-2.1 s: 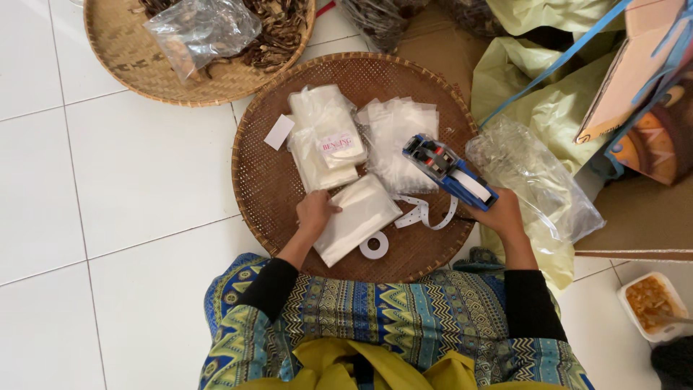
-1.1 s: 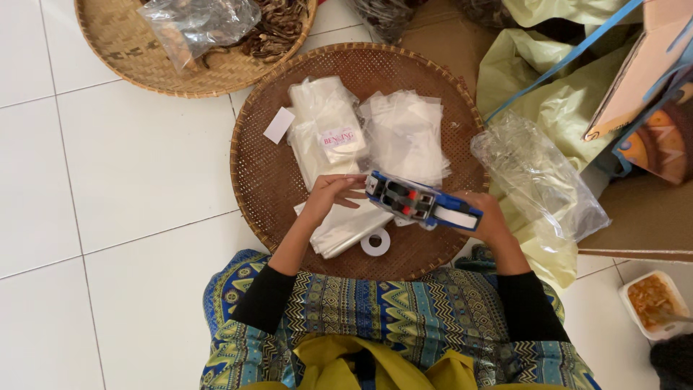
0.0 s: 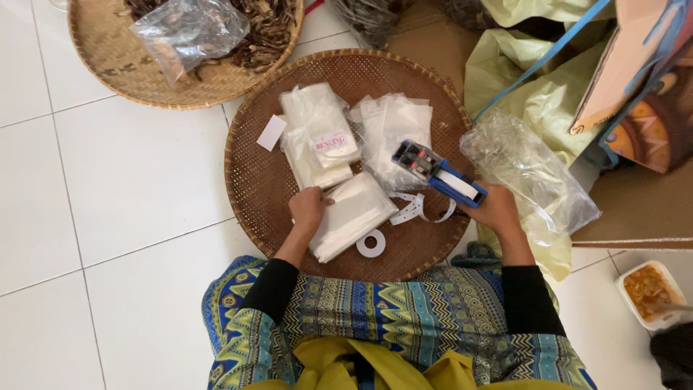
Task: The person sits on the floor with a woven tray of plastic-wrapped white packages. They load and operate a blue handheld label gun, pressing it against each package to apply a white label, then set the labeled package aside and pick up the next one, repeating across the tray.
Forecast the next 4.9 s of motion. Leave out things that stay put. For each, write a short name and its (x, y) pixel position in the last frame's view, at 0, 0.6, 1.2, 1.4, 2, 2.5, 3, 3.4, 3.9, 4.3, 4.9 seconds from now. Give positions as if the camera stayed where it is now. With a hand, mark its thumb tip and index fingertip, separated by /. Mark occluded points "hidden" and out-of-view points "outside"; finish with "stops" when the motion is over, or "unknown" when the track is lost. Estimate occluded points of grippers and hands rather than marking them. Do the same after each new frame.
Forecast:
blue label gun: (439, 174) (443, 177) (418, 199) (418, 195) (455, 166) (444, 174) (439, 176) (434, 183) (414, 207) (433, 182) (437, 175)
clear plastic bag: (353, 213) (355, 205) (361, 196) (364, 189) (397, 137) hidden hidden hidden hidden hidden hidden
clear plastic bag: hidden hidden hidden hidden hidden (354, 211) (353, 211) (353, 208) (358, 201) (369, 176) (396, 134)
white label backing strip: (420, 210) (420, 210) (416, 224) (414, 220) (420, 211) (420, 208) (418, 209) (418, 212) (420, 231) (416, 215) (416, 216)
left hand: (333, 201)/(322, 198) (336, 186)/(340, 184) (347, 180)/(359, 171) (347, 171)/(360, 163) (307, 124)/(273, 114) (344, 200)/(326, 184) (342, 208)/(323, 198) (333, 189)/(331, 187) (342, 178)/(353, 171) (357, 157)/(368, 156) (341, 210)/(325, 196)
right hand: (458, 205)/(469, 194) (461, 207)/(470, 197) (445, 220)/(442, 197) (447, 217)/(448, 198) (469, 201)/(479, 188) (459, 206)/(469, 197) (458, 206)/(467, 196) (458, 213)/(462, 198) (440, 225)/(438, 202) (458, 210)/(463, 197) (458, 204)/(467, 194)

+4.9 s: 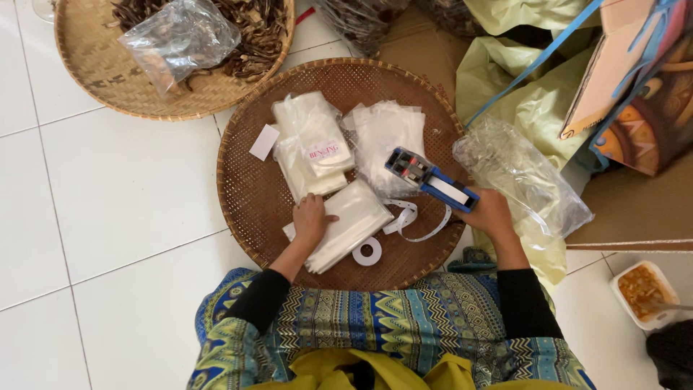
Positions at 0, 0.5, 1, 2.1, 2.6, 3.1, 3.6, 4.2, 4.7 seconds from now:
blue label gun: (431, 180) (426, 186) (411, 212) (414, 195) (408, 213) (406, 202) (449, 174) (429, 191) (417, 212)
clear plastic bag: (349, 222) (350, 216) (355, 205) (391, 141) hidden hidden hidden hidden hidden
clear plastic bag: hidden hidden hidden (346, 219) (351, 206) (352, 197) (385, 153) (393, 144) hidden
clear plastic bag: hidden hidden hidden hidden hidden hidden hidden (352, 219) (359, 206)
white label backing strip: (412, 222) (411, 222) (411, 237) (409, 217) (409, 211) (409, 205) (410, 200) hidden hidden
left hand: (336, 217)/(320, 203) (329, 192)/(330, 192) (335, 180)/(348, 178) (325, 204)/(316, 203) (327, 185)/(335, 181) (326, 177)/(336, 183) (360, 159)/(353, 155) (327, 195)/(323, 197) (333, 184)/(347, 178)
right hand: (453, 209)/(461, 198) (452, 214)/(455, 196) (439, 228)/(436, 203) (443, 216)/(445, 201) (431, 233)/(433, 215) (435, 226)/(436, 209) (465, 208)/(472, 196) (451, 221)/(458, 209) (439, 234)/(438, 212)

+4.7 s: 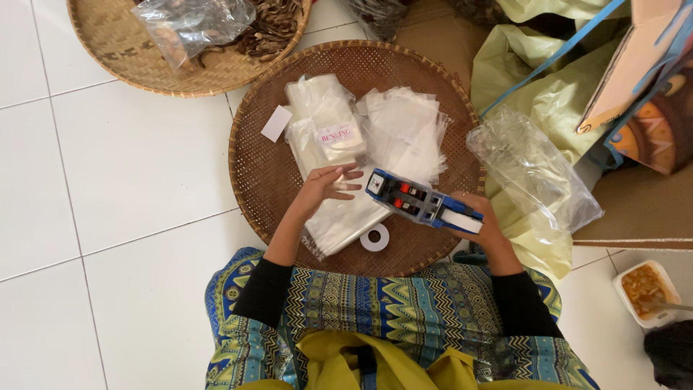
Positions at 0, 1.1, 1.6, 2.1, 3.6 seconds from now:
blue label gun: (423, 202) (445, 166) (431, 190) (412, 199) (440, 185)
clear plastic bag: (366, 193) (397, 132) hidden hidden hidden
clear plastic bag: hidden (351, 207) (359, 197) (364, 193) (406, 128)
white label backing strip: hidden (413, 187) hidden hidden (418, 201)
left hand: (341, 169)/(355, 165) (327, 204)/(313, 198) (333, 172)/(343, 169) (348, 172)/(361, 168) (335, 195)/(330, 196)
right hand: (445, 225)/(445, 203) (459, 201)/(467, 190) (454, 216)/(456, 196) (444, 220)/(441, 198) (465, 209)/(467, 189)

